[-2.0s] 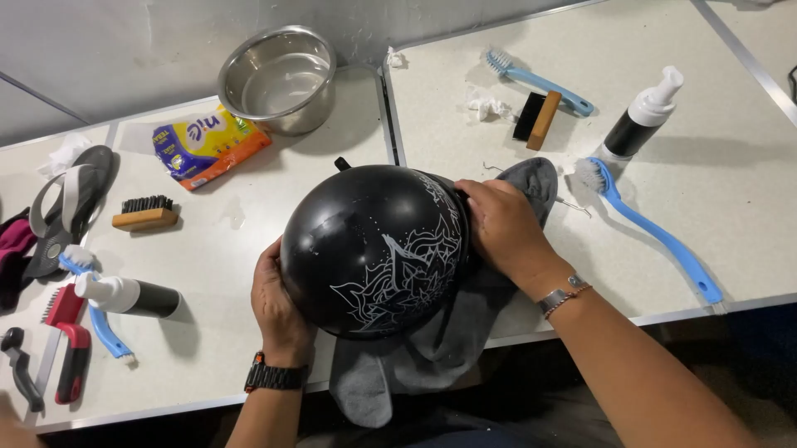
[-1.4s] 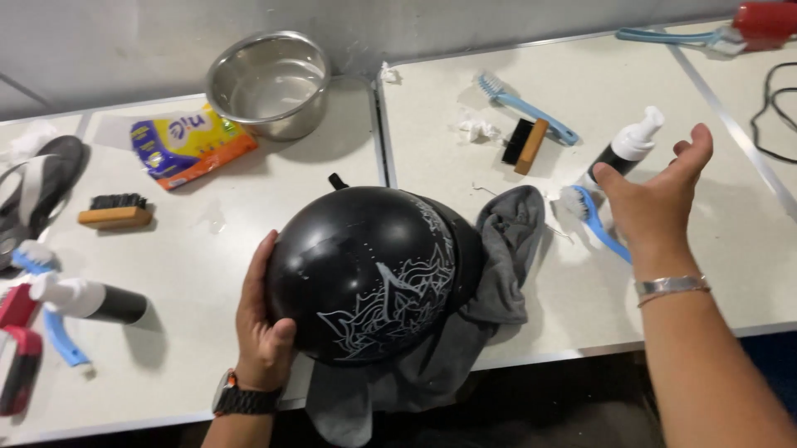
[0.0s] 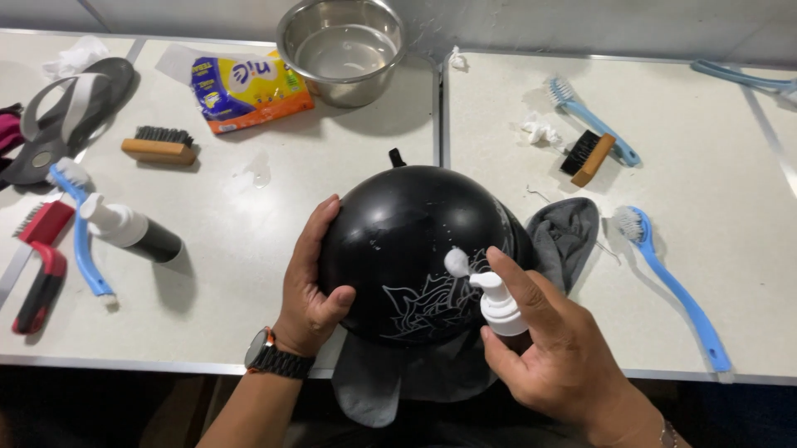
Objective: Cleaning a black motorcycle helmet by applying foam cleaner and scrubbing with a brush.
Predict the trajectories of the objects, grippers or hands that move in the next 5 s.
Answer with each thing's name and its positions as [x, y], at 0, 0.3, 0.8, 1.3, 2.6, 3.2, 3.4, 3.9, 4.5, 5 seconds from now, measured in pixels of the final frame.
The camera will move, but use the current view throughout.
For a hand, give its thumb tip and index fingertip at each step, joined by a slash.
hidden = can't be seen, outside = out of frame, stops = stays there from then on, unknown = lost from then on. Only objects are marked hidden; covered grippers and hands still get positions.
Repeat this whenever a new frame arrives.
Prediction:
black foam bottle with white pump: [504, 314] [704, 202] stops
long blue scrub brush with white bristles: [674, 286] [674, 286] [674, 286] [613, 298] [527, 278] [510, 299] [504, 256] [485, 316] [518, 296] [503, 323]
right hand: [487, 334]/[493, 254] [680, 202]/[738, 151] [675, 250]/[744, 249] [603, 333]/[605, 286] [523, 300]/[523, 267] [520, 314]/[505, 284] [504, 270]/[495, 236] [480, 324]/[473, 296] [522, 305]/[513, 280] [511, 330]/[496, 304]

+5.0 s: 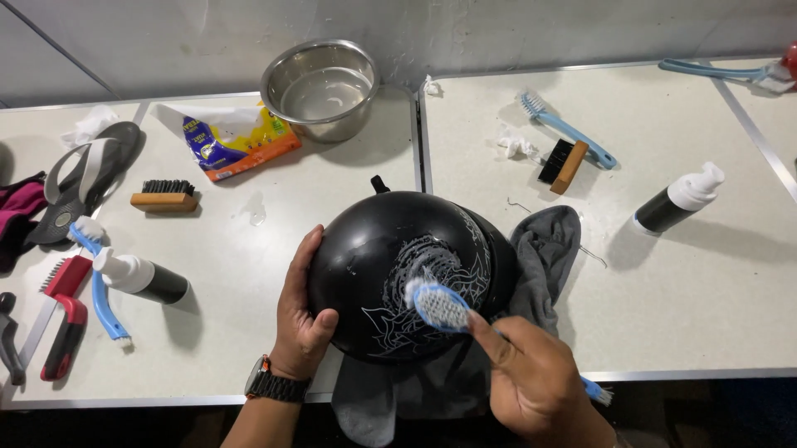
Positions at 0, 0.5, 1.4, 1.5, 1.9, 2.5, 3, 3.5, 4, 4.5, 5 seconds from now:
long blue scrub brush with white bristles: [487, 332] [501, 343] [497, 313] [490, 316] [503, 307] [484, 310] [495, 321] [486, 317] [479, 312] [482, 301] [484, 281]
right hand: [498, 338]/[476, 314] [505, 346]/[492, 324] [484, 319]/[485, 293] [473, 328]/[476, 299] [488, 311]/[490, 289] [468, 320]/[466, 290] [478, 323]/[482, 303] [476, 319]/[470, 297] [465, 315]/[458, 290] [470, 308]/[464, 277] [474, 291]/[461, 255]

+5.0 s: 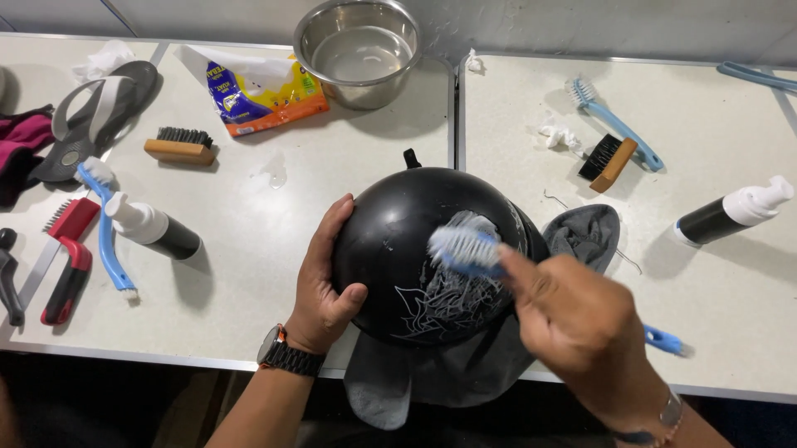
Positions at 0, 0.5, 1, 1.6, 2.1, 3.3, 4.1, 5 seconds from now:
black motorcycle helmet: [437, 256] [434, 256] [435, 255] [435, 259] [417, 274] [437, 202] stops
long blue scrub brush with white bristles: [526, 276] [522, 284] [495, 328] [576, 323] [573, 288] [517, 234] [511, 247] [497, 271]
gray towel: [473, 358] [473, 358] [473, 358] [473, 358] [512, 339] [451, 315] stops
left hand: [364, 286]/[350, 207] [363, 287]/[351, 208] [362, 285]/[351, 207] [355, 321]/[295, 249] [343, 343]/[335, 350] [362, 184]/[372, 137] [357, 198]/[364, 147] [355, 198]/[363, 146]
right hand: [509, 285]/[508, 246] [504, 290]/[503, 254] [494, 332]/[467, 308] [545, 322]/[541, 321] [542, 292]/[535, 263] [502, 242]/[513, 273] [496, 257]/[504, 278] [479, 279]/[497, 302]

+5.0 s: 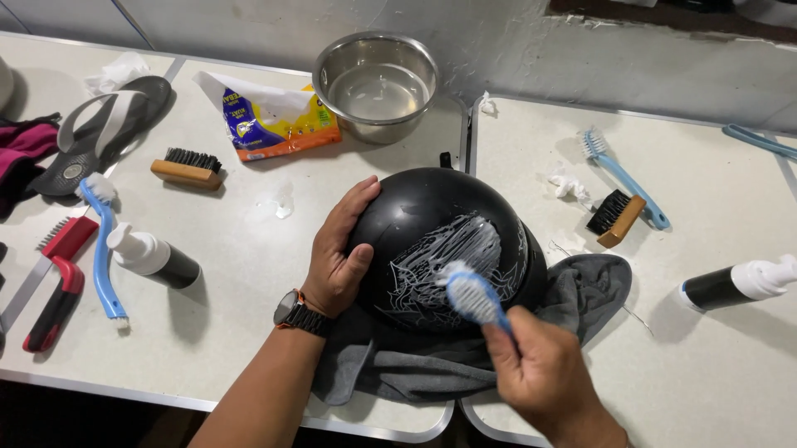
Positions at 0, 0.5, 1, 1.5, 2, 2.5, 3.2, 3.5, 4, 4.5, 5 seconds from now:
long blue scrub brush with white bristles: [504, 325] [496, 330] [495, 333] [494, 330] [483, 329] [478, 319] [488, 308] [463, 316] [454, 320] [477, 319] [504, 312]
right hand: [486, 332]/[502, 357] [477, 336]/[498, 360] [477, 335]/[502, 358] [473, 331]/[502, 355] [461, 330]/[486, 354] [459, 325]/[485, 346] [470, 305]/[495, 327] [444, 318]/[473, 338] [433, 323]/[462, 340] [459, 319]/[490, 342] [482, 315]/[496, 337]

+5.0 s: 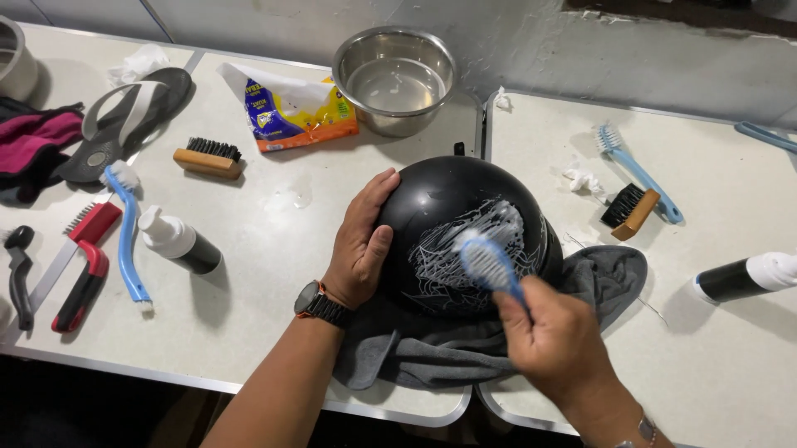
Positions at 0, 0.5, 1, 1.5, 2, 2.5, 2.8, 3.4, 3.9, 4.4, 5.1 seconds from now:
long blue scrub brush with white bristles: [521, 300] [525, 285] [499, 298] [504, 316] [506, 317] [527, 304] [515, 311] [503, 319] [486, 320] [479, 316] [483, 305]
right hand: [499, 302]/[513, 325] [503, 288]/[519, 313] [478, 302]/[495, 325] [485, 313]/[514, 340] [487, 314]/[507, 340] [513, 301]/[531, 327] [499, 313]/[514, 334] [483, 320]/[515, 343] [469, 319]/[503, 342] [458, 314]/[489, 333] [459, 305]/[489, 322]

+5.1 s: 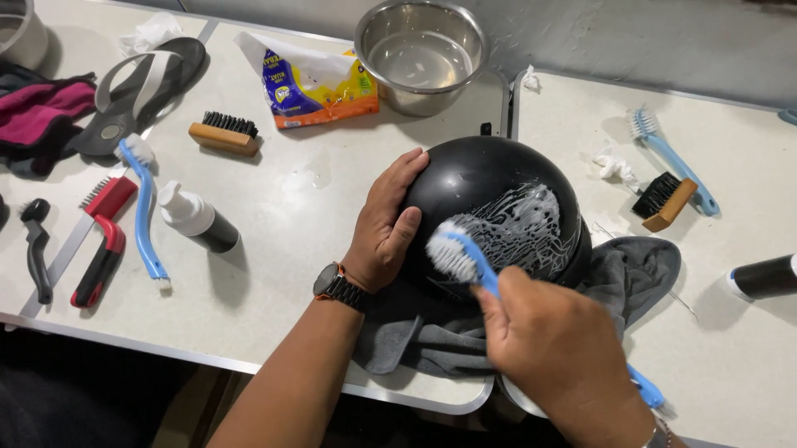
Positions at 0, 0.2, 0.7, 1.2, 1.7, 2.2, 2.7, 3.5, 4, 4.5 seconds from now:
long blue scrub brush with white bristles: [509, 296] [520, 283] [536, 291] [527, 291] [518, 288] [507, 297] [510, 297] [500, 299] [551, 308] [528, 319]
right hand: [484, 295]/[516, 313] [505, 283]/[537, 305] [515, 289]/[549, 309] [501, 292]/[534, 306] [495, 291]/[526, 305] [481, 296]/[514, 313] [482, 294]/[518, 312] [474, 302]/[506, 317] [527, 303]/[562, 333] [506, 315]/[539, 339]

